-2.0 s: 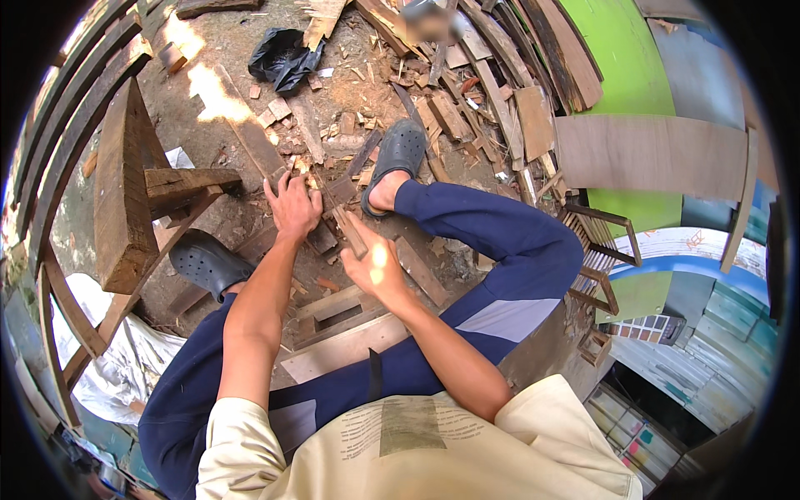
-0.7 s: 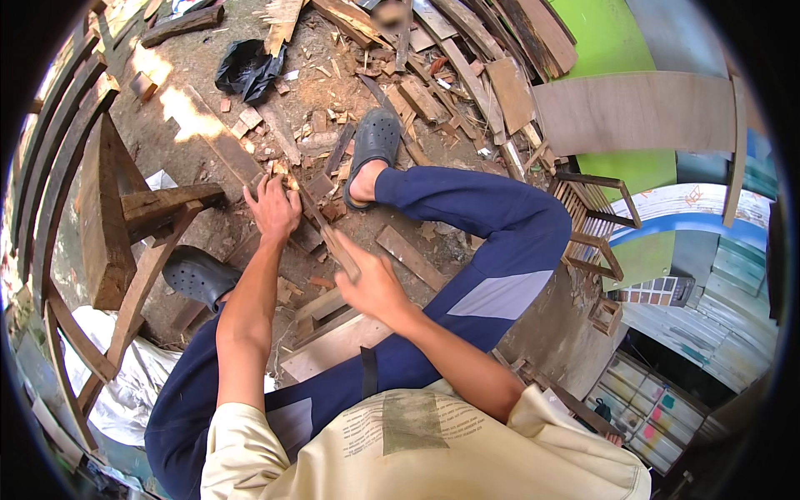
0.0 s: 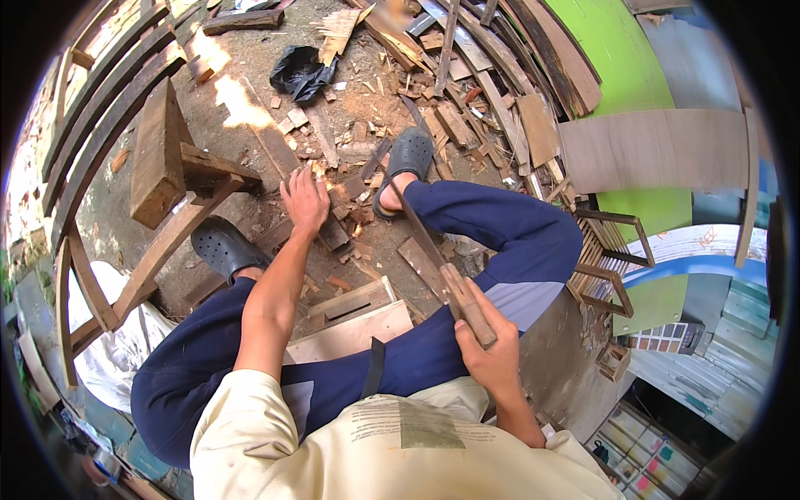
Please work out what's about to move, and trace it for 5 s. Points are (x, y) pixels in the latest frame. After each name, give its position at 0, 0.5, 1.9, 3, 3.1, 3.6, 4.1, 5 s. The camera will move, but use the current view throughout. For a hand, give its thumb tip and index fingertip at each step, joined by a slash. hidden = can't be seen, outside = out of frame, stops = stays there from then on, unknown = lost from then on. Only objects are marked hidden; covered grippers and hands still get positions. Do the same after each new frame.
hand saw with wooden handle: (432, 247) (436, 239) (419, 218) (373, 211) (369, 203) (367, 202) (365, 191) (359, 174)
dark brown wooden beam: (328, 203) (299, 221) (310, 200) (333, 195) (334, 194) stops
left hand: (320, 181)/(308, 167) (370, 206)/(352, 174) (320, 216)/(284, 204) (341, 175)/(328, 181) stops
right hand: (461, 325)/(469, 278) (463, 319)/(472, 269) (438, 295)/(447, 243) (388, 269)/(395, 226) (381, 257)/(389, 217) (375, 259)/(382, 219) (374, 244)/(380, 206) (367, 227)/(373, 192)

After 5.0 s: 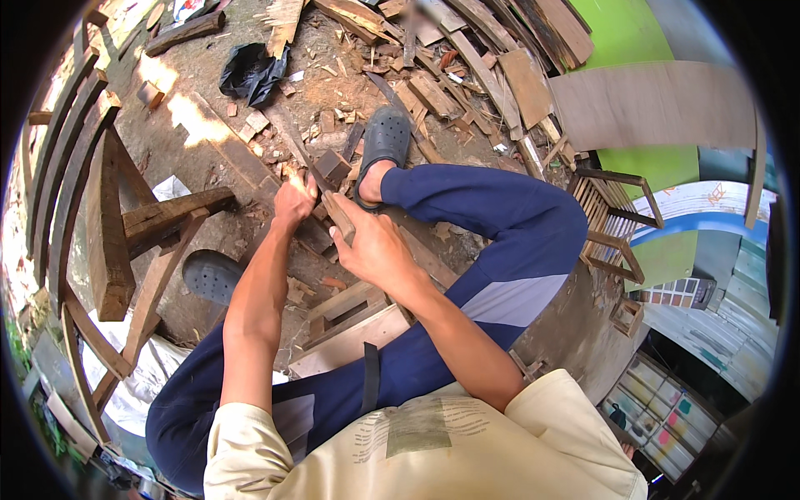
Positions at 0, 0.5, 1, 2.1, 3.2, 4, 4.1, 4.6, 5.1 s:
hand saw with wooden handle: (320, 185) (330, 203) (350, 238) (351, 235) (372, 232) (357, 236) (356, 238) (322, 202) (309, 193)
dark brown wooden beam: (309, 187) (311, 186) (312, 186) (318, 195) (278, 223) (290, 207) stops
left hand: (313, 176)/(303, 176) (310, 178)/(299, 175) (308, 177)/(298, 177) (318, 187)/(304, 179) (284, 243)/(257, 226) (300, 215)/(266, 217) stops
right hand: (339, 242)/(340, 200) (353, 264)/(353, 219) (366, 294)/(366, 243) (384, 306)/(377, 258) (398, 282)/(394, 238) (388, 288)/(385, 245) (383, 293)/(379, 251) (345, 244)/(337, 209) (327, 241)/(321, 194)

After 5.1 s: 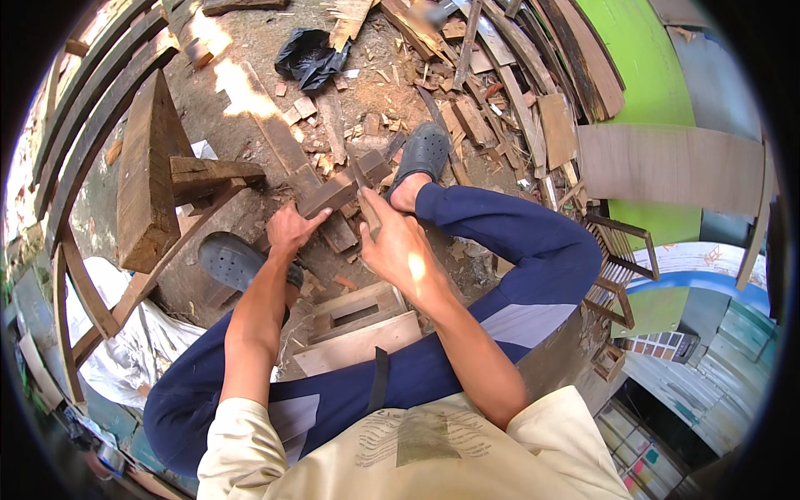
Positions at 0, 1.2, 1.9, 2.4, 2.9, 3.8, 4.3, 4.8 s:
hand saw with wooden handle: (361, 187) (362, 192) (362, 177) (368, 181) (383, 216) (399, 249) (390, 232) (390, 227)
right hand: (369, 237)/(372, 191) (352, 248)/(367, 198) (359, 234)/(359, 186) (371, 236)/(367, 186) (394, 285)/(385, 225) (405, 330)/(397, 265) (403, 314)/(392, 254) (401, 295)/(402, 243)

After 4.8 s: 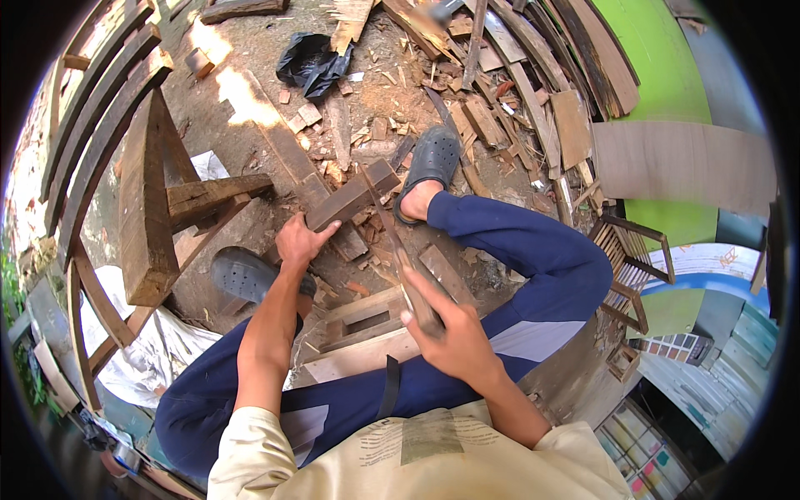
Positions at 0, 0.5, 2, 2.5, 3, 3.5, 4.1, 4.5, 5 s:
hand saw with wooden handle: (395, 244) (394, 252) (382, 201) (383, 217) (409, 259) (412, 268) (375, 201) (386, 216) (377, 202)
right hand: (407, 312)/(407, 260) (423, 321)/(425, 282) (389, 252)/(393, 214) (398, 284)/(397, 242) (422, 326)/(426, 282) (429, 328)/(430, 283) (402, 263)/(392, 219) (417, 280)/(410, 235) (407, 267)/(397, 220)

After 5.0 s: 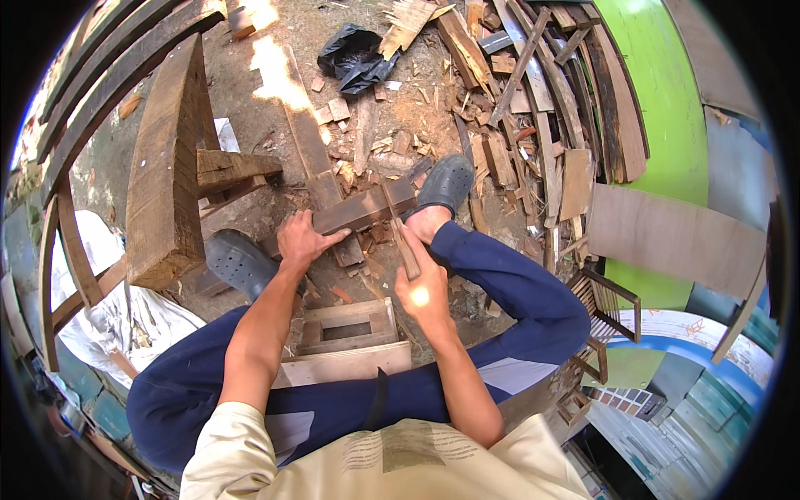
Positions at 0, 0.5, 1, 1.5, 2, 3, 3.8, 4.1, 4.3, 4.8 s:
hand saw with wooden handle: (394, 217) (408, 260) (424, 296) (423, 290) (399, 227) (413, 288) (390, 207) (412, 266) (397, 232) (416, 279)
right hand: (408, 287)/(411, 240) (418, 331)/(428, 279) (428, 360)/(435, 310) (428, 352)/(434, 301) (409, 312)/(410, 263) (420, 356)/(431, 309) (398, 286)/(400, 237) (425, 338)/(428, 293) (410, 311)/(413, 260) (424, 347)/(430, 299)

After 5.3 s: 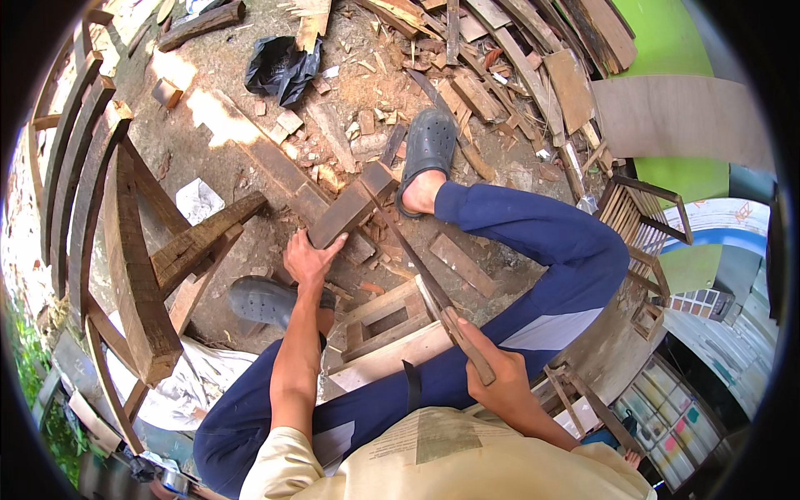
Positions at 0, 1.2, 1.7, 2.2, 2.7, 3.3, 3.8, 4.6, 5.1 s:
hand saw with wooden handle: (434, 287) (395, 242) (431, 293) (426, 279) (405, 246) (370, 195) (382, 217) (373, 201) (381, 216)
right hand: (460, 340)/(448, 294) (428, 311)/(415, 260) (461, 350)/(453, 306) (457, 336)/(444, 294) (442, 305)/(430, 262) (407, 265)/(397, 218) (425, 292)/(410, 245) (409, 268)/(397, 216) (420, 291)/(409, 244)

